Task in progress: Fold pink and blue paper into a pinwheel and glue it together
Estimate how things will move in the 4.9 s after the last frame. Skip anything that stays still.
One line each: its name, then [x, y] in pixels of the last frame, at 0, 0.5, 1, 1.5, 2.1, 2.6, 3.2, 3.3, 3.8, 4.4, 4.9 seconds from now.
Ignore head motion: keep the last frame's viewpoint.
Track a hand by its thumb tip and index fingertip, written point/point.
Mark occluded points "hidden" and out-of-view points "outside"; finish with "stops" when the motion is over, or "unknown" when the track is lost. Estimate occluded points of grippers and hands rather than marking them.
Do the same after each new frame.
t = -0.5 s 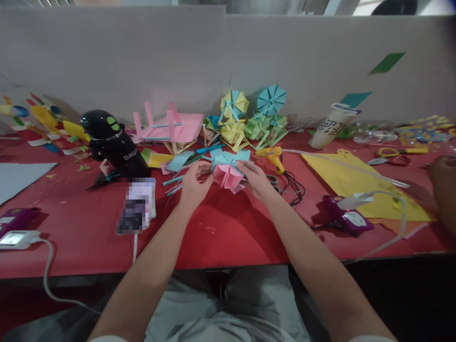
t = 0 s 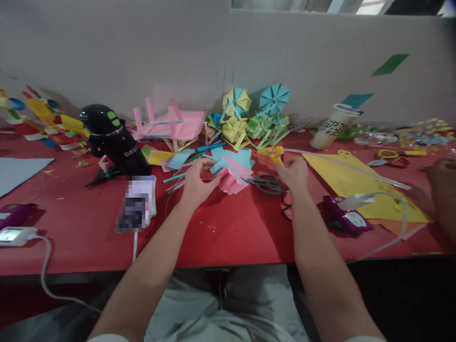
yellow hot glue gun: [273, 154] [272, 154] [282, 151] [256, 169] [251, 169] [253, 167] [266, 163] [269, 161] [280, 149] [267, 154] [265, 155]
left hand: [221, 175]/[215, 165] [225, 181]/[219, 164] stops
right hand: [275, 162]/[283, 161] [267, 162]/[274, 159] [267, 161]/[266, 159] [249, 178]/[249, 178] [249, 178]/[251, 176] [251, 176]/[257, 175] [261, 173]/[259, 172] [263, 170]/[262, 170] [268, 158]/[274, 157] [262, 163]/[266, 160] unknown

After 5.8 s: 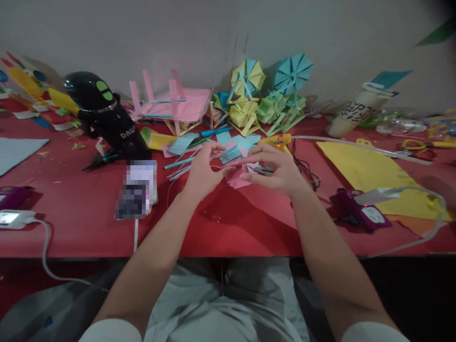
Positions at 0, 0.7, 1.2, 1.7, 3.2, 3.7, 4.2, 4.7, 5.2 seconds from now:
pink and blue paper pinwheel: [238, 161] [236, 160] [236, 159] [238, 159] [240, 156] [241, 156] [241, 161] [236, 162] [231, 153]
left hand: [237, 166]/[225, 150] [236, 167]/[225, 151] [234, 168]/[225, 150] [235, 171]/[228, 152] [225, 168]/[230, 156] [230, 173]/[233, 158] [228, 167]/[230, 159] [221, 160]/[222, 151] [221, 162]/[225, 155]
right hand: [241, 178]/[239, 165] [239, 174]/[236, 166] [240, 172]/[239, 164] [243, 166]/[245, 170] [247, 160]/[246, 164] [247, 159]/[246, 163] [255, 151]/[256, 159] [243, 163]/[244, 159] [232, 164]/[228, 161]

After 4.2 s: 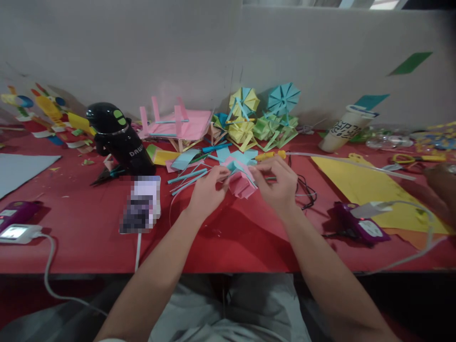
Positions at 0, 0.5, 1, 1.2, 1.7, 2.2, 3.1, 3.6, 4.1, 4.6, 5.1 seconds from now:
pink and blue paper pinwheel: [240, 177] [236, 177] [231, 169] [229, 169] [231, 172] [228, 173] [225, 178] [223, 175] [226, 176] stops
left hand: [228, 182]/[230, 175] [222, 176]/[223, 168] [222, 177]/[226, 171] [225, 178]/[230, 174] [232, 180]/[233, 170] [225, 176]/[226, 167] [228, 172]/[223, 171] [229, 176]/[223, 170] stops
right hand: [253, 168]/[254, 176] [242, 179]/[243, 175] [232, 180]/[229, 177] [230, 176]/[230, 183] [234, 172]/[231, 176] [236, 176]/[232, 181] [243, 178]/[239, 177] [242, 178]/[237, 179] [244, 178]/[242, 182] [245, 179]/[243, 184] [242, 180]/[236, 178]

